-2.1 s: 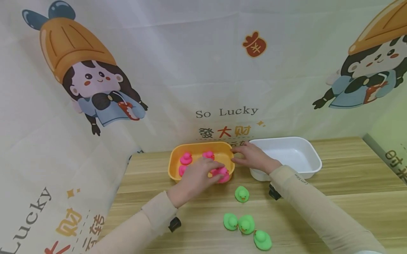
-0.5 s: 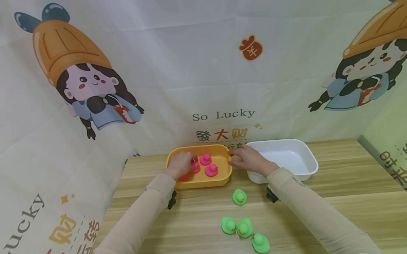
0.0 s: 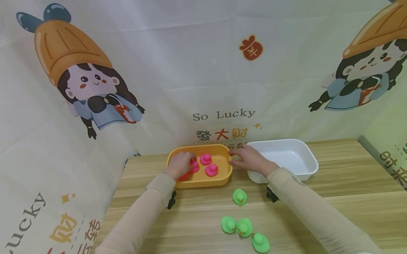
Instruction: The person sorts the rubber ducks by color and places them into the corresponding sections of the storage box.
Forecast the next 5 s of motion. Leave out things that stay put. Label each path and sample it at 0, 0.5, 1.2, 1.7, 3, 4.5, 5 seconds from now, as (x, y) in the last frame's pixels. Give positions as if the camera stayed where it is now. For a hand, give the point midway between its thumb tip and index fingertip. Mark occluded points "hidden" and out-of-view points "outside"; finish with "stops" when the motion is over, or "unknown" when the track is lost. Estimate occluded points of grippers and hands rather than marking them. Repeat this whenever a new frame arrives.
green rubber duck: (260, 243) (260, 243) (260, 243) (260, 243) (261, 243) (277, 172) (267, 157)
left hand: (192, 161) (192, 158) (216, 158) (230, 158) (242, 159) (238, 159) (238, 159)
right hand: (222, 156) (223, 155) (234, 161) (246, 176) (250, 231) (269, 167) (258, 153)

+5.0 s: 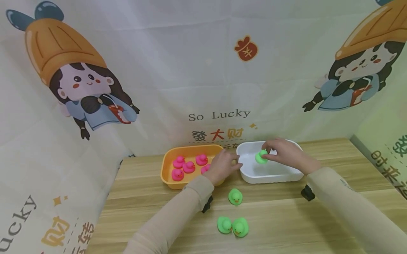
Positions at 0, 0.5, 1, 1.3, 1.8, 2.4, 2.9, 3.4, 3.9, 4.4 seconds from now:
green rubber duck: (262, 157) (254, 158) (252, 160) stops
right hand: (253, 153) (246, 153) (244, 155) (244, 155) (247, 157) (248, 172) (245, 191) (235, 210) (228, 220) (231, 222)

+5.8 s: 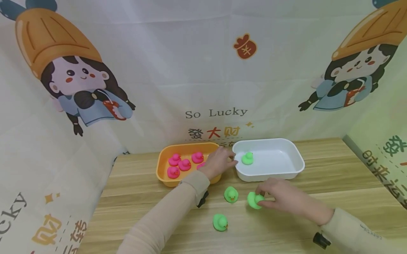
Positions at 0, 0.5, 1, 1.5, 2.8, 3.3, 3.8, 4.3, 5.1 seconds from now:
green rubber duck: (256, 200) (260, 174) (262, 154) (262, 154) (258, 155) stops
right hand: (248, 196) (254, 172) (255, 152) (253, 151) (252, 149) (251, 156) (244, 173) (229, 197) (215, 215)

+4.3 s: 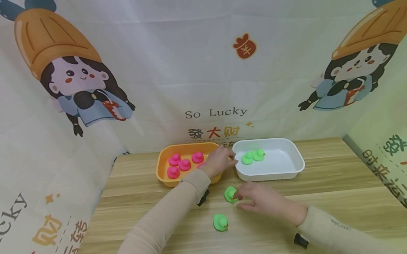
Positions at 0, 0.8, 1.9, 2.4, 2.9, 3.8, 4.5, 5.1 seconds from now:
green rubber duck: (220, 222) (220, 222) (253, 205) (269, 177) (274, 157) (272, 154) stops
right hand: (229, 197) (215, 215) (246, 200) (261, 176) (265, 156) (263, 150) (260, 150) (259, 154)

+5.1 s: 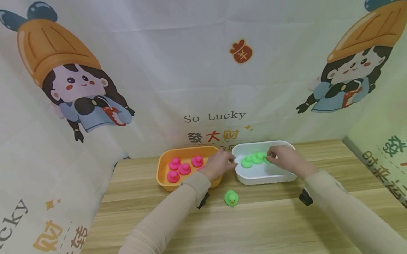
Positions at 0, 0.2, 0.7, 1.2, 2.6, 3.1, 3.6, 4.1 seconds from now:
green rubber duck: (231, 198) (231, 198) (231, 198) (231, 198) (249, 187) (262, 164) (269, 166) (267, 166)
right hand: (258, 156) (254, 161) (240, 177) (226, 190) (241, 182) (253, 160) (258, 163) (257, 162)

